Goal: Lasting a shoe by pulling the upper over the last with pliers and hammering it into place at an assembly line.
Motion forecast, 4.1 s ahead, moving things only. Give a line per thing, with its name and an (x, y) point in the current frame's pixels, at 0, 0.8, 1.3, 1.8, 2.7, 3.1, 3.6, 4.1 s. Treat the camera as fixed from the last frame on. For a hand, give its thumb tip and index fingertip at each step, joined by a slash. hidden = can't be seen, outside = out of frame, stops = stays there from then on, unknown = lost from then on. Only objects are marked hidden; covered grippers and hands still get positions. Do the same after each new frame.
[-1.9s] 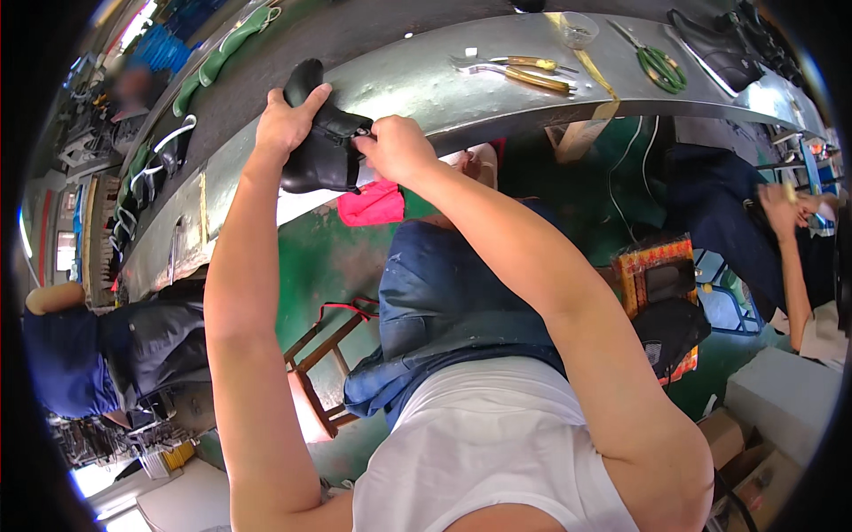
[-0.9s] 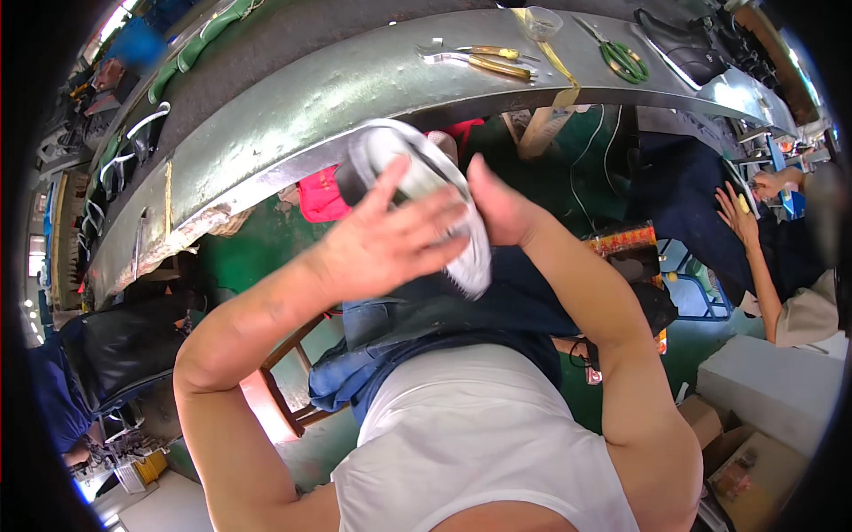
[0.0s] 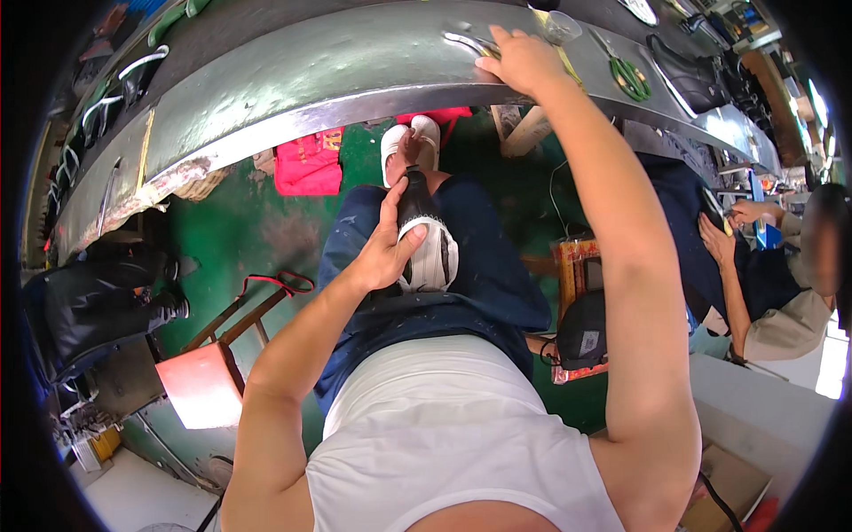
black ankle boot with chain trim on a green last: (425, 239) (433, 246) (428, 245) (433, 244) (440, 238) (451, 247) (439, 246) (444, 239)
lasting pliers with yellow-brown handles: (479, 48) (468, 231) (460, 227) (477, 215) (478, 269) (469, 265) (458, 273) (465, 257)
left hand: (423, 228)/(408, 184) (431, 199)/(433, 179) (428, 199)/(432, 180) (429, 204)/(431, 180) (445, 277)/(416, 235) (446, 288)/(403, 246) (397, 241)/(406, 238) (420, 249)/(405, 227)
right hand: (475, 63)/(498, 47) (474, 257)/(465, 259) (464, 246)/(472, 248) (481, 245)/(484, 251) (495, 296)/(490, 272) (503, 283)/(496, 262) (470, 294)/(474, 280) (487, 278)/(487, 249)

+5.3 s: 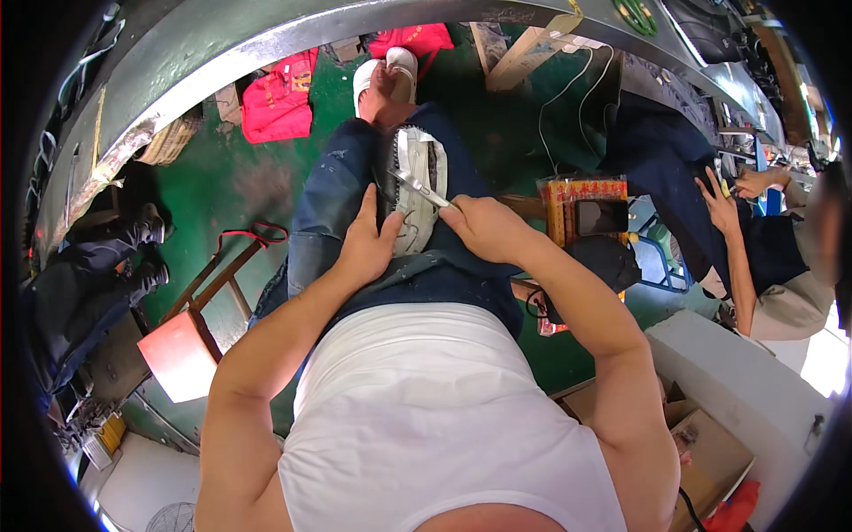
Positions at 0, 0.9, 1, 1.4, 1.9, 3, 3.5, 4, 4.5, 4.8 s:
black ankle boot with chain trim on a green last: (417, 189) (366, 144) (375, 150) (409, 182) (424, 190) (422, 189) stops
lasting pliers with yellow-brown handles: (429, 194) (494, 192) (490, 191) (478, 204) (458, 207) (448, 194) (446, 212) (440, 191) (462, 147) (453, 156)
left hand: (399, 213)/(366, 182) (359, 147)/(354, 77) (390, 101)/(384, 62) (414, 175)/(415, 157) (404, 176)/(400, 180) (389, 173)/(402, 164) (412, 185)/(394, 145) (411, 184)/(398, 136) (416, 183)/(425, 150) (418, 188)/(419, 145)
right hand: (446, 205)/(460, 213) (486, 213)/(477, 217) (481, 218)/(475, 214) (481, 240)/(477, 231) (472, 229)/(463, 236) (475, 222)/(491, 211) (454, 249)/(449, 242) (428, 212)/(431, 224) (462, 161)/(458, 182) (455, 166)/(463, 192)

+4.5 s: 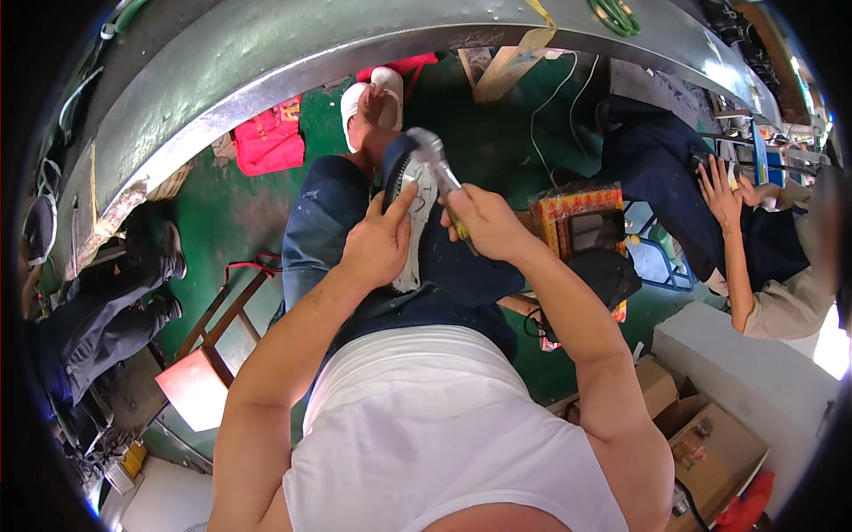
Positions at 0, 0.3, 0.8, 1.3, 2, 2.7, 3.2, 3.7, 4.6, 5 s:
black ankle boot with chain trim on a green last: (413, 213) (410, 218) (411, 216) (405, 217) (285, 115) outside outside outside stops
lasting pliers with yellow-brown handles: (446, 180) (439, 189) (430, 216) (428, 251) (456, 221) (419, 23) (429, 11) (437, 3) outside outside
left hand: (405, 219)/(411, 184) (407, 223)/(405, 181) (411, 220)/(374, 183) (402, 254)/(373, 193) (253, 98)/(335, 80) outside outside outside (173, 43)/(163, 51) (189, 65)/(176, 64)
right hand: (446, 196)/(446, 214) (441, 199)/(452, 223) (439, 237)/(450, 237) (439, 269)/(452, 267) (463, 236)/(461, 251) (435, 42)/(455, 8) (441, 27)/outside (450, 23)/outside outside unknown

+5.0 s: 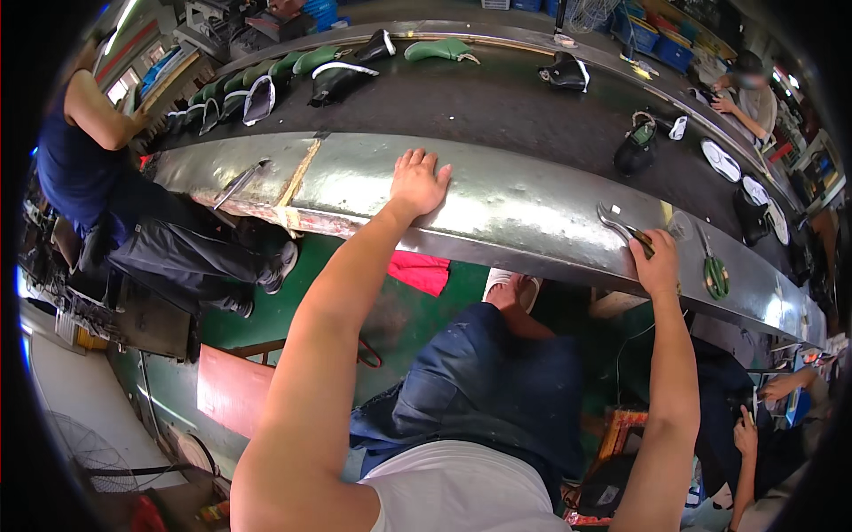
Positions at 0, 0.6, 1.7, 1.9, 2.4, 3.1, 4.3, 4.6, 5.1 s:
lasting pliers with yellow-brown handles: (627, 233) (627, 230) (624, 228) (625, 228) (623, 227) (623, 246) (414, 102) (409, 61) (407, 55)

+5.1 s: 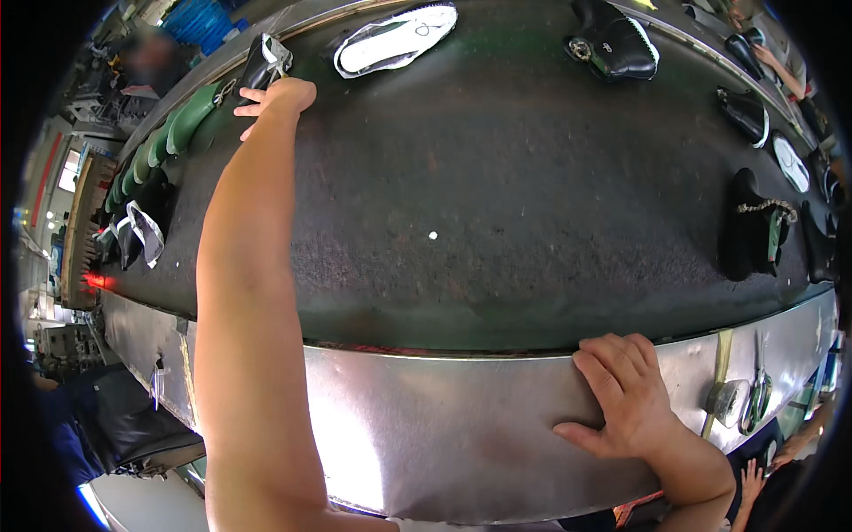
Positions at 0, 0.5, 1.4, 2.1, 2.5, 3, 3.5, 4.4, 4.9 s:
lasting pliers with yellow-brown handles: (278, 69) (281, 69) (276, 76) (313, 70) (322, 59) (317, 74) (347, 157) (316, 70) (323, 64)
left hand: (296, 93)/(278, 87) (305, 95)/(285, 97) (280, 108)/(273, 107) (322, 58)/(326, 52) (328, 52)/(331, 44) (328, 60)/(333, 88) (369, 198)/(405, 207) (350, 287)/(359, 250) (350, 289)/(363, 250)
right hand: (562, 429)/(583, 358) (558, 430)/(578, 361) (549, 430)/(570, 359) (542, 431)/(559, 361) (538, 428)/(555, 357) (537, 432)/(555, 355) (375, 233)/(377, 222) (327, 67)/(330, 78) (334, 63)/(335, 77)

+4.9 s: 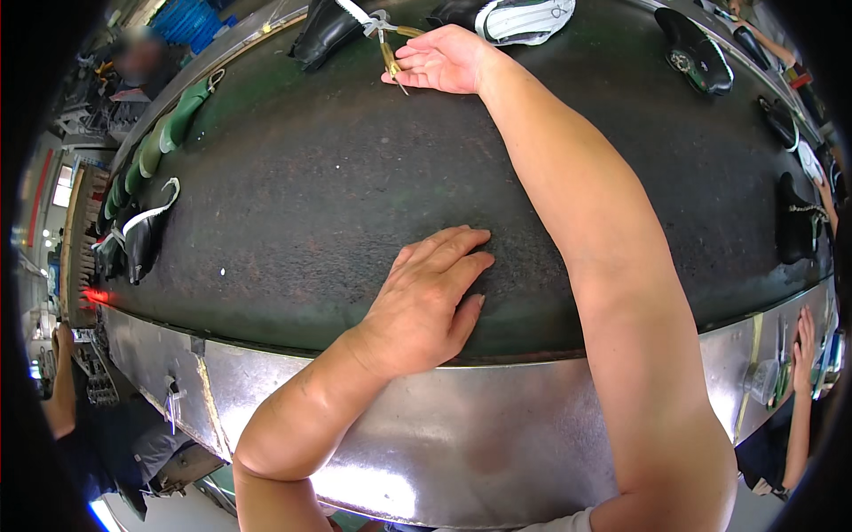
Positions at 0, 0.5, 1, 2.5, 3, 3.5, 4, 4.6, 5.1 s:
lasting pliers with yellow-brown handles: (387, 41) (369, 65) hidden outside outside (546, 531) outside outside (568, 506)
black ankle boot with white lining and insole: (328, 29) (331, 33) hidden outside outside outside outside outside outside
left hand: (469, 300)/(487, 258) (427, 253)/(436, 249) outside/(318, 456) outside/(553, 505) outside/(518, 524) (510, 528)/(514, 513) (516, 524)/(518, 504) (524, 527)/(528, 499) outside/(511, 513)
right hand: (405, 41)/(397, 57) (391, 77)/(380, 93) unknown

